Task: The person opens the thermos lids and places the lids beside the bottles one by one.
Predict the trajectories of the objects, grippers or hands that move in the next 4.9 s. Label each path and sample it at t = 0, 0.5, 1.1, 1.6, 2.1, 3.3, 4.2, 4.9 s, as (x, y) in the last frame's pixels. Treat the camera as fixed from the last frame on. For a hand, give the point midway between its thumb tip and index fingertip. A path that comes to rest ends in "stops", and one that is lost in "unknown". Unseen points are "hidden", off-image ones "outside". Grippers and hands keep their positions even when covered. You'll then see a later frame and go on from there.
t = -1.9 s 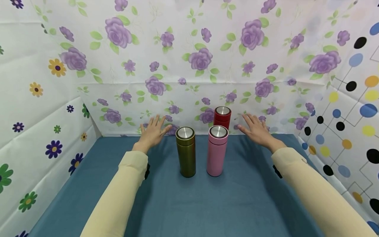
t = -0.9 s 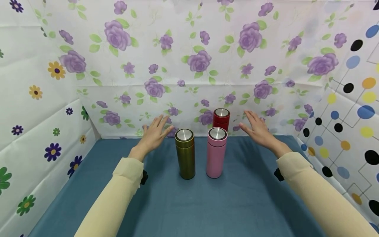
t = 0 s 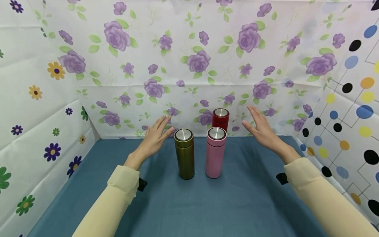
right hand: (242, 114) (244, 112) (240, 115) (234, 123) (230, 129) (221, 139) (216, 145) (215, 146)

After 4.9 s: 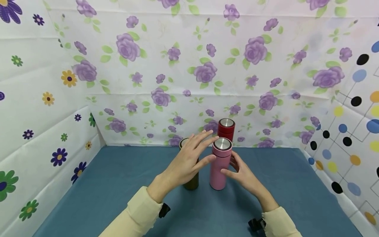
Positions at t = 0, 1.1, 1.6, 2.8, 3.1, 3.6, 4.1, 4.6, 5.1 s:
pink thermos bottle: (220, 170) (220, 172) (220, 173) (214, 175) (215, 175) (217, 179) (217, 178) (214, 179) (216, 175)
right hand: (220, 156) (215, 158) (215, 158) (209, 158) (211, 159) (213, 162) (213, 163) (210, 163) (211, 158)

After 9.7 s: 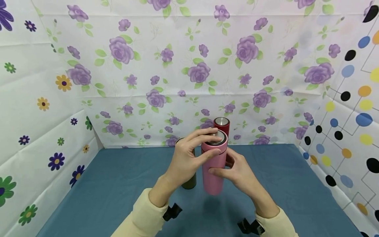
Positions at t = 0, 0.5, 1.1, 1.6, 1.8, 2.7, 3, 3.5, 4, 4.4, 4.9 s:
pink thermos bottle: (214, 172) (214, 179) (214, 174) (215, 178) (214, 179) (214, 176) (214, 181) (214, 179) stops

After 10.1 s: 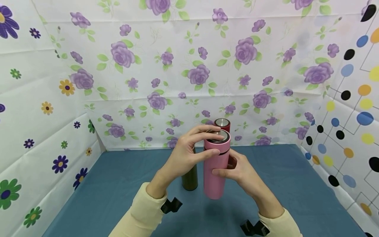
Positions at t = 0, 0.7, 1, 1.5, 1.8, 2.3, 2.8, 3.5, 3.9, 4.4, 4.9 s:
pink thermos bottle: (216, 174) (216, 175) (215, 174) (216, 173) (216, 172) (217, 171) (219, 169) (219, 168) (219, 166) (221, 164) (223, 162)
pink thermos lid with silver top: (217, 141) (218, 142) (217, 141) (216, 140) (216, 139) (216, 139) (216, 137) (213, 133) (209, 130) (205, 128) (200, 128)
left hand: (216, 146) (217, 145) (216, 145) (217, 145) (218, 145) (218, 144) (219, 141) (216, 136) (211, 129) (207, 128) (203, 125)
right hand: (211, 158) (211, 157) (210, 157) (210, 156) (210, 156) (210, 155) (211, 155) (211, 154) (212, 152) (213, 151) (217, 150)

